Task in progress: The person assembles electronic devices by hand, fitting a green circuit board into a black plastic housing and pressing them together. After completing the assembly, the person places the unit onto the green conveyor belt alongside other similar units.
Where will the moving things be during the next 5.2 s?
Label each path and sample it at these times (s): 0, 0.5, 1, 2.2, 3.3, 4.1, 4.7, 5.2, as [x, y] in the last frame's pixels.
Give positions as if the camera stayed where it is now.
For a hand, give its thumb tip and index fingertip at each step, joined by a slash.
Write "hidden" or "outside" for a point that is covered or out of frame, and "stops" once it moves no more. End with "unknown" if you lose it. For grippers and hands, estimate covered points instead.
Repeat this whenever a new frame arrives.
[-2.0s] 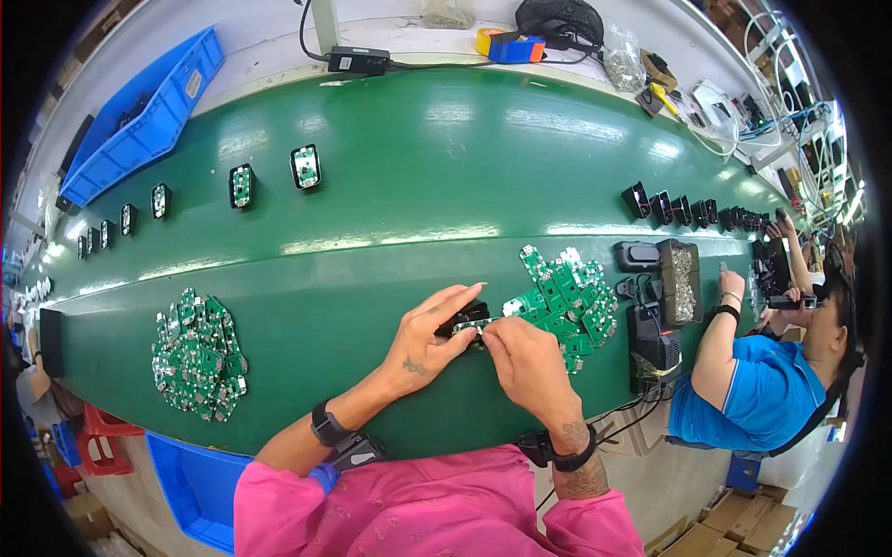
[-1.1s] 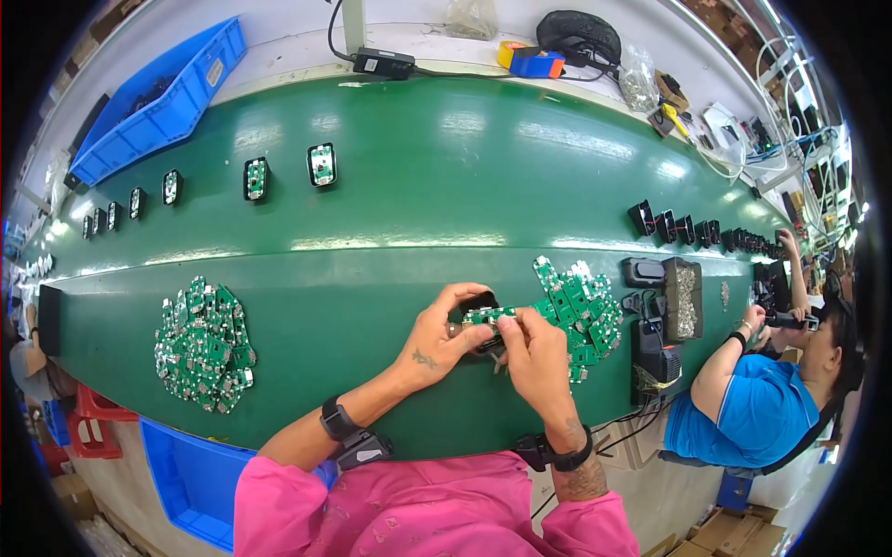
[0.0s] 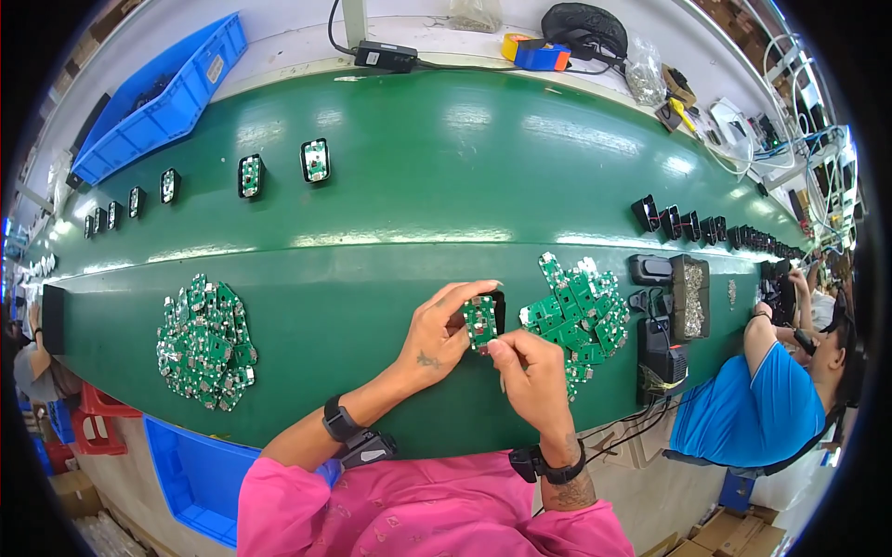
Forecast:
black plastic housing: [488, 313] [490, 311] [484, 320] [494, 333] [477, 327] [361, 157] [344, 159] [344, 159]
green circuit board: [481, 320] [490, 312] [485, 313] hidden [476, 319] [361, 153] [345, 157] [345, 157]
black plastic housing: [645, 213] [645, 213] [645, 213] [645, 213] [645, 213] [645, 213] [642, 211] [631, 319]
left hand: [478, 324]/[491, 282] [477, 321]/[490, 276] [474, 312]/[484, 293] [480, 344]/[497, 316] [456, 292]/[449, 323] [356, 186]/[350, 136] [629, 243]/[620, 183] [557, 341]/[603, 290]
right hand: [493, 341]/[497, 353] [506, 331]/[507, 344] [494, 323]/[499, 288] [490, 339]/[514, 298] [457, 345]/[481, 300] [455, 342]/[464, 314] [478, 425]/[484, 400] [597, 360]/[610, 340]

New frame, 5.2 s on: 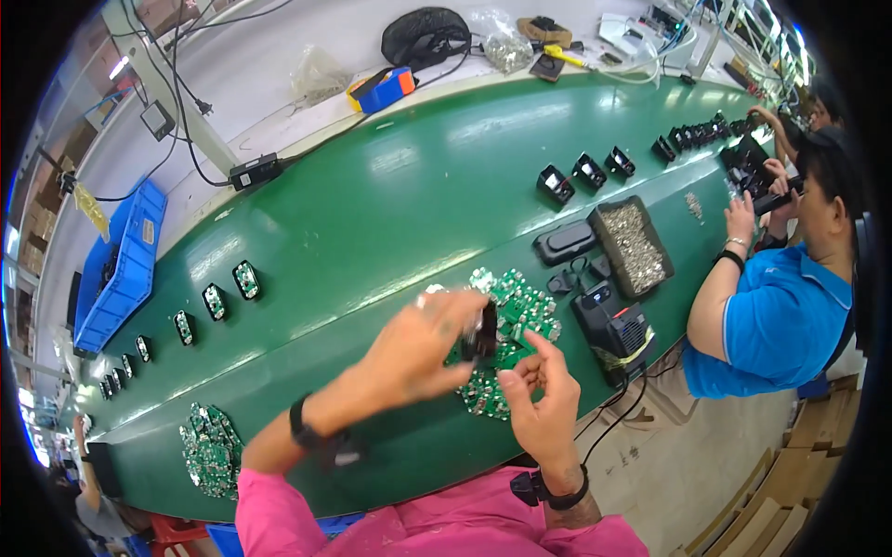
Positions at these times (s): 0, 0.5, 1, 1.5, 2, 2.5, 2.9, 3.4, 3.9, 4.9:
black plastic housing: [481, 331] [398, 433] [407, 413] [411, 413] [423, 412] [430, 415] [431, 414] [416, 402] stops
green circuit board: hidden [497, 402] [500, 411] [433, 426] [422, 427] [422, 425] [421, 425] [422, 416] [423, 424] [411, 419]
left hand: [462, 364]/[480, 299] [411, 466]/[417, 441] [422, 430]/[424, 430] [426, 435]/[429, 428] [431, 453]/[420, 386] [428, 437]/[431, 393] [431, 438]/[431, 394] [424, 430]/[416, 394] [422, 435]/[428, 402] [433, 429]/[432, 392]
right hand: [505, 371]/[517, 343] [424, 468]/[420, 451] [509, 428]/[518, 402] [444, 448]/[448, 416] [442, 445]/[440, 417] [447, 427]/[438, 415] [444, 430]/[435, 424] [442, 428]/[442, 424] [446, 437]/[447, 433] [437, 417]/[444, 420]

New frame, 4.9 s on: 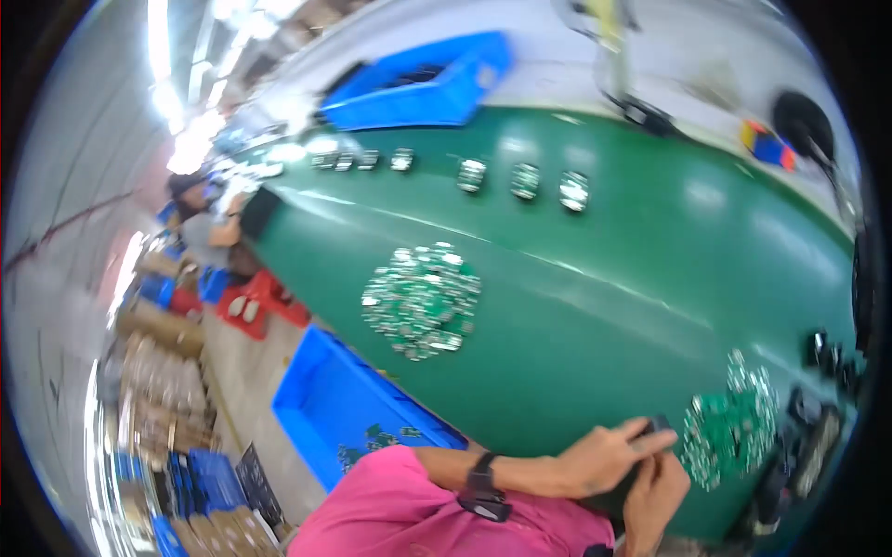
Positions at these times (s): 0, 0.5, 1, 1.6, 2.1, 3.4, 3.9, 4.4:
black plastic housing: [655, 432] [639, 430] [634, 438] [660, 406] [639, 407] [634, 400] [657, 309] [674, 357]
green circuit board: [645, 441] [642, 434] [644, 440] [660, 408] [640, 405] [635, 398] hidden hidden
left hand: [633, 457]/[668, 431] [626, 447]/[661, 404] [621, 446]/[656, 415] [643, 408]/[674, 377] [631, 405]/[646, 380] [628, 394]/[641, 375] [635, 311]/[653, 286] [646, 359]/[685, 333]
right hand: [651, 452]/[649, 458] [661, 436]/[661, 433] [655, 434]/[647, 442] [662, 416]/[658, 424] [638, 417]/[667, 381] [640, 408]/[657, 375] [610, 429]/[633, 405] [610, 430]/[631, 405]

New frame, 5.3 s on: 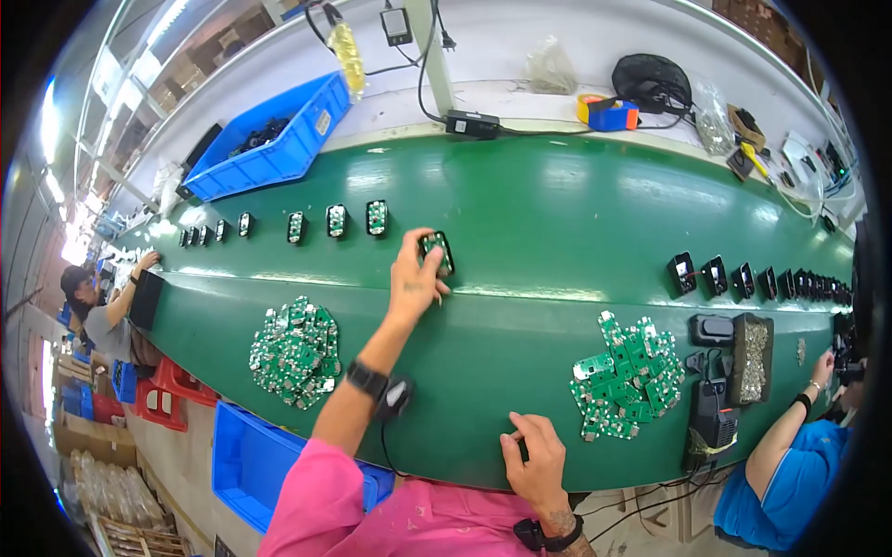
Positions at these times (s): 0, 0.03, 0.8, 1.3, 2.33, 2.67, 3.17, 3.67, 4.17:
black plastic housing: [436, 253] [433, 245] [414, 217] [390, 221] stops
green circuit board: [436, 252] [432, 244] [414, 214] [390, 219] stops
black plastic housing: [682, 274] [682, 274] [682, 274] [675, 272] [523, 416] [519, 410] [507, 406] [503, 397] [505, 404]
green circuit board: hidden hidden hidden hidden hidden hidden hidden [624, 288] [538, 383]
left hand: [448, 260]/[442, 243] [438, 245]/[431, 229] [408, 208]/[393, 189] [678, 305]/[672, 246] [532, 446]/[547, 426] [524, 424]/[525, 423] [522, 406]/[522, 411] [519, 397]/[524, 398] [515, 405]/[519, 401]
right hand: [511, 438]/[518, 416] [511, 437]/[516, 416] [507, 432]/[512, 419] [508, 441]/[510, 430] [549, 422]/[555, 415] [601, 380]/[611, 372] [614, 304]/[622, 289] [626, 276]/[628, 263] [542, 398]/[538, 371]

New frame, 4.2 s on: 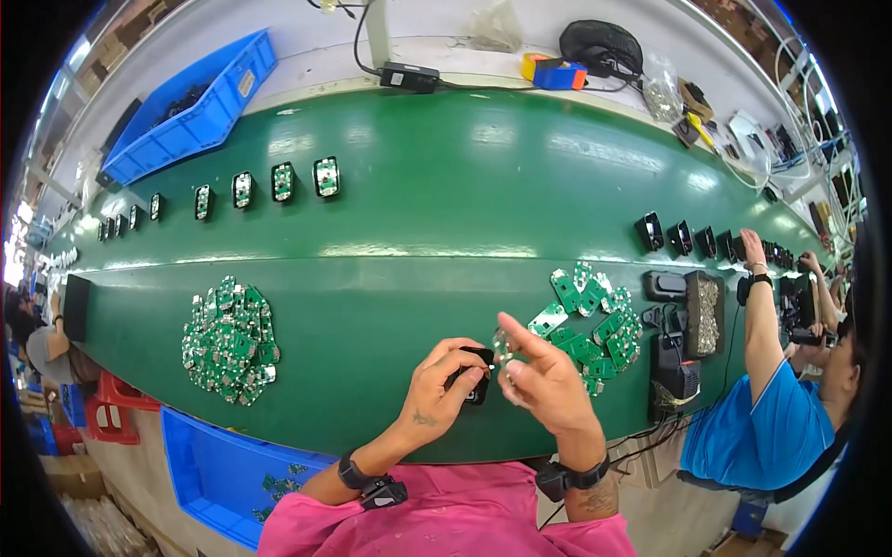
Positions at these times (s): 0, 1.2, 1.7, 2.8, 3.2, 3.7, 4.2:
black plastic housing: [472, 375] [487, 363] [495, 364] [493, 355] [482, 341] [493, 347] [495, 355]
green circuit board: [502, 348] [479, 370] [492, 373] [493, 369] [481, 356] [491, 372] [484, 376]
left hand: [477, 373]/[480, 368] [475, 377]/[476, 338] [484, 380]/[482, 341] [483, 386]/[491, 351] [473, 368]/[466, 322] [479, 387]/[490, 343] [470, 372]/[490, 340]
right hand: [509, 364]/[499, 335] [499, 384]/[497, 368] [505, 385]/[495, 386] [501, 382]/[505, 382] [513, 362]/[518, 353] [502, 373]/[497, 381] [489, 380]/[493, 396]

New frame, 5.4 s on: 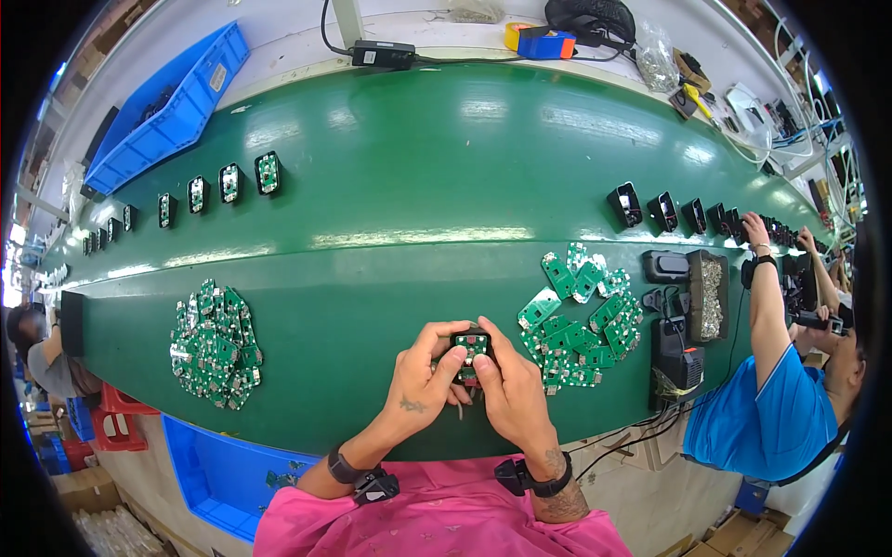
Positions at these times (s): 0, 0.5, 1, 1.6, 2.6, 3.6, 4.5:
black plastic housing: [470, 355] [469, 351] [467, 349] [387, 194] [442, 256] [493, 337] [367, 194]
green circuit board: [470, 354] [469, 351] [467, 347] [387, 193] [440, 254] [494, 334] [367, 192]
left hand: [459, 350]/[463, 328] [459, 348]/[463, 323] [457, 343]/[466, 321] [380, 184]/[378, 168] [451, 262]/[442, 238] [483, 322]/[493, 297] [352, 178]/[361, 171]
right hand: [482, 361]/[484, 321] [481, 355]/[484, 317] [477, 351]/[483, 317] [465, 378]/[469, 360] [478, 367]/[486, 332] [495, 356]/[509, 307] [452, 392]/[455, 367]

